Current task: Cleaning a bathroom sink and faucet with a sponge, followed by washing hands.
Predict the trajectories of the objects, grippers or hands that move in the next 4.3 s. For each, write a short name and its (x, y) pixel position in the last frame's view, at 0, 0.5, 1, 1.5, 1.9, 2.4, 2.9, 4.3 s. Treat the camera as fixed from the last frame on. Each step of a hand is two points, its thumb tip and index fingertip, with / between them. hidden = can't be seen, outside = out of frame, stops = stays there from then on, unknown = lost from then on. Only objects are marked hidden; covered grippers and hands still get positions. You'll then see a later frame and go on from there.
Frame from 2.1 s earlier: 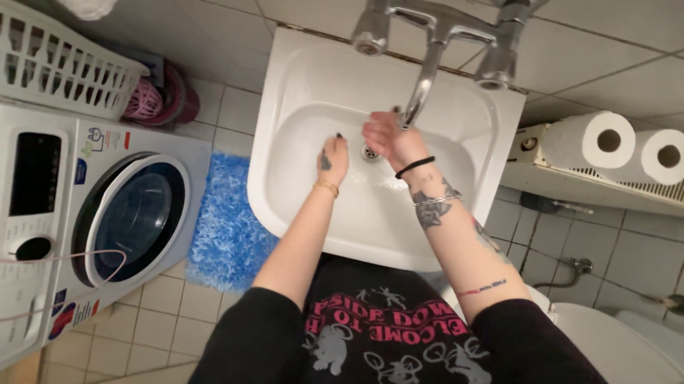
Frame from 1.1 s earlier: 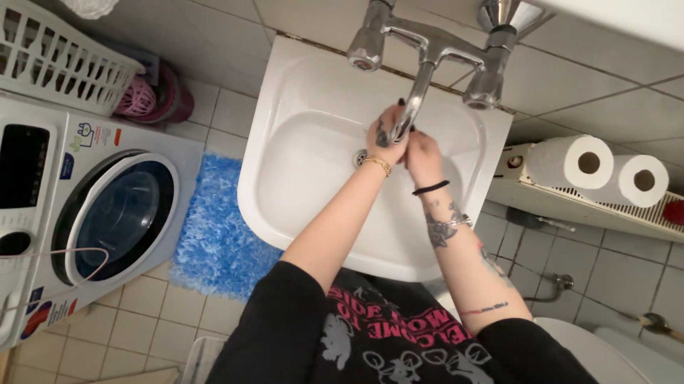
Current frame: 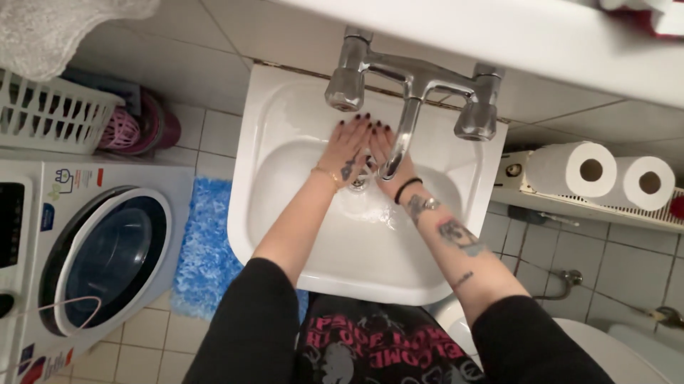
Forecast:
left hand: (361, 151)/(370, 123) (342, 128)/(342, 101) (281, 188)/(284, 164) (348, 264)/(347, 245) (290, 220)/(290, 197) (350, 230)/(352, 220) (394, 153)/(401, 154) (379, 151)/(391, 159)
right hand: (374, 162)/(369, 134) (378, 145)/(374, 114) (420, 216)/(413, 194) (348, 262)/(346, 243) (410, 243)/(409, 220) (360, 235)/(357, 221) (382, 163)/(379, 160) (383, 150)/(379, 161)

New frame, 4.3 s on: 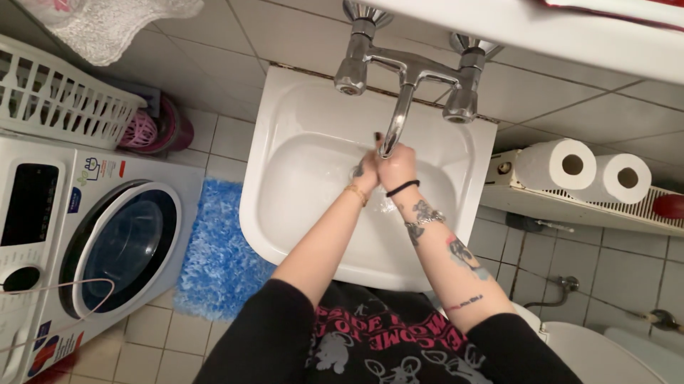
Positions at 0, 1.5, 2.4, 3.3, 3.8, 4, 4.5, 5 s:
left hand: (377, 148)/(389, 156) (363, 161)/(369, 173) (363, 134)/(368, 139) (403, 154)/(399, 162) (353, 147)/(358, 148) (370, 136)/(381, 151) (379, 153)/(382, 158) (328, 167)/(328, 174)
right hand: (380, 144)/(376, 154) (376, 146)/(365, 141) (368, 152)/(361, 156) (451, 149)/(447, 146) (367, 144)/(360, 149) (386, 127)/(370, 152) (419, 218)/(424, 222) (368, 131)/(351, 137)

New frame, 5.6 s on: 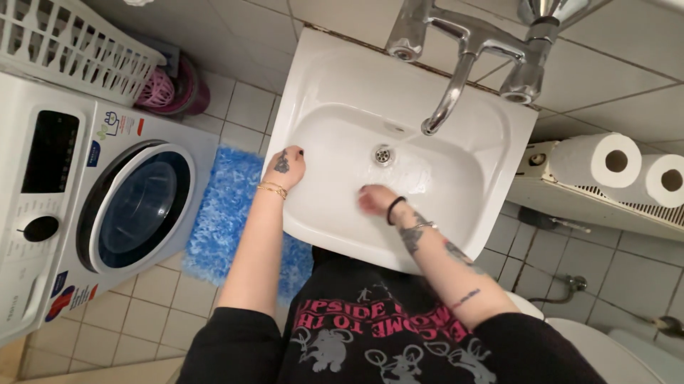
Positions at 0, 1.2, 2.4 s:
left hand: (297, 152)/(303, 156) (377, 126)/(384, 141) (338, 150)/(347, 153)
right hand: (364, 187)/(361, 188) (393, 124)/(392, 139) (409, 115)/(405, 130)

